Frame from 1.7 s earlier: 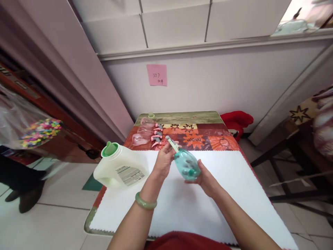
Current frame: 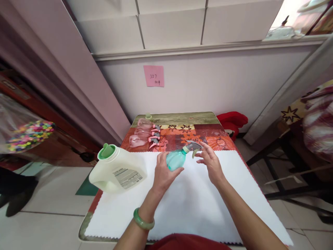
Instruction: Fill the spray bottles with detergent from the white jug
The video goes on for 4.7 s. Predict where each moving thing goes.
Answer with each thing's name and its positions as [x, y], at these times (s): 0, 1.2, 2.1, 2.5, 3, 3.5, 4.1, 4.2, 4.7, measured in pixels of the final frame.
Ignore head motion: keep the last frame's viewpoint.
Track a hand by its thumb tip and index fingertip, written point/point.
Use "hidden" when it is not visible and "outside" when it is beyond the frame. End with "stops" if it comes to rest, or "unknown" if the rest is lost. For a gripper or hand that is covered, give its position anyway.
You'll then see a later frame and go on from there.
teal spray bottle: [176, 160] [182, 164] [177, 180] [171, 159] [179, 157] stops
gray and green trigger spray head with tube: [192, 147] [193, 144] [240, 125] [231, 156] [227, 164] stops
left hand: [182, 167]/[171, 153] [185, 175]/[175, 158] [175, 184]/[177, 170] [175, 166]/[166, 153] [186, 165]/[172, 151] [181, 165]/[167, 153] [119, 202]/[102, 197] [104, 201]/[84, 200] [108, 179]/[104, 179]
right hand: [202, 150]/[201, 143] [189, 154]/[192, 154] [234, 132]/[234, 132] [229, 161]/[235, 160] [227, 169]/[234, 166] [188, 174]/[195, 158] [176, 166]/[187, 154] [178, 167]/[193, 153] [156, 173]/[161, 157]

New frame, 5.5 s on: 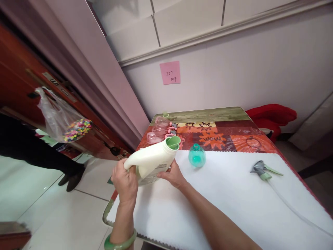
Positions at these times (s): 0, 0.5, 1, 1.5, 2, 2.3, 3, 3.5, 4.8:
white detergent jug with green spout: [150, 161] [150, 162] [148, 161] [141, 161] [145, 158] [145, 158] [142, 157] stops
left hand: [133, 163]/[131, 161] [124, 170]/[118, 163] [115, 178]/[134, 157] [118, 175]/[123, 161] [127, 172]/[129, 160] [129, 170]/[128, 159] [128, 169]/[126, 159] [129, 166]/[126, 157] [129, 166]/[125, 156]
right hand: [157, 176]/[162, 155] [160, 171]/[166, 152] [161, 167]/[164, 152] [169, 157]/[164, 152] [176, 153]/[173, 148] [179, 153]/[175, 148] [180, 152]/[174, 149] stops

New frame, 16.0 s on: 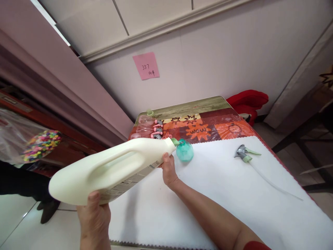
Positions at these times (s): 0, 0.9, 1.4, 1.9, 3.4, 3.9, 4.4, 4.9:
white detergent jug with green spout: [111, 172] [111, 171] [112, 171] [114, 170] [89, 191] [121, 161] stops
right hand: [164, 153]/[156, 150] [165, 153]/[156, 150] [165, 153]/[156, 151] [164, 152]/[157, 148] [112, 219]/[124, 177] [127, 212]/[130, 215] [238, 153]/[240, 147] [245, 159]/[250, 158]

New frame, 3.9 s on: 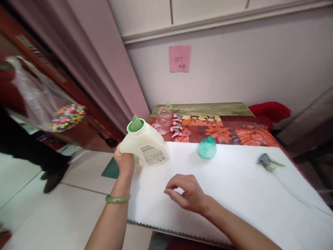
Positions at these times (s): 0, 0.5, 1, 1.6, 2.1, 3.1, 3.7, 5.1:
teal spray bottle: [207, 149] [207, 149] [207, 149] [210, 145] [208, 151] [208, 165] [213, 163] [204, 149]
gray and green trigger spray head with tube: [267, 162] [267, 156] [266, 159] outside [261, 100] [216, 114] [223, 111] [238, 123]
left hand: [133, 144]/[129, 143] [142, 145]/[131, 138] [202, 169]/[191, 152] [219, 155]/[205, 137] [219, 167]/[203, 137] [189, 150]/[228, 171] [208, 175]/[213, 155] [214, 161]/[191, 140]
right hand: [166, 190]/[166, 194] [269, 157]/[270, 152] [270, 164]/[274, 164] outside [266, 107]/[256, 102] [231, 116]/[221, 128] [247, 113]/[227, 126] [233, 116]/[213, 126]

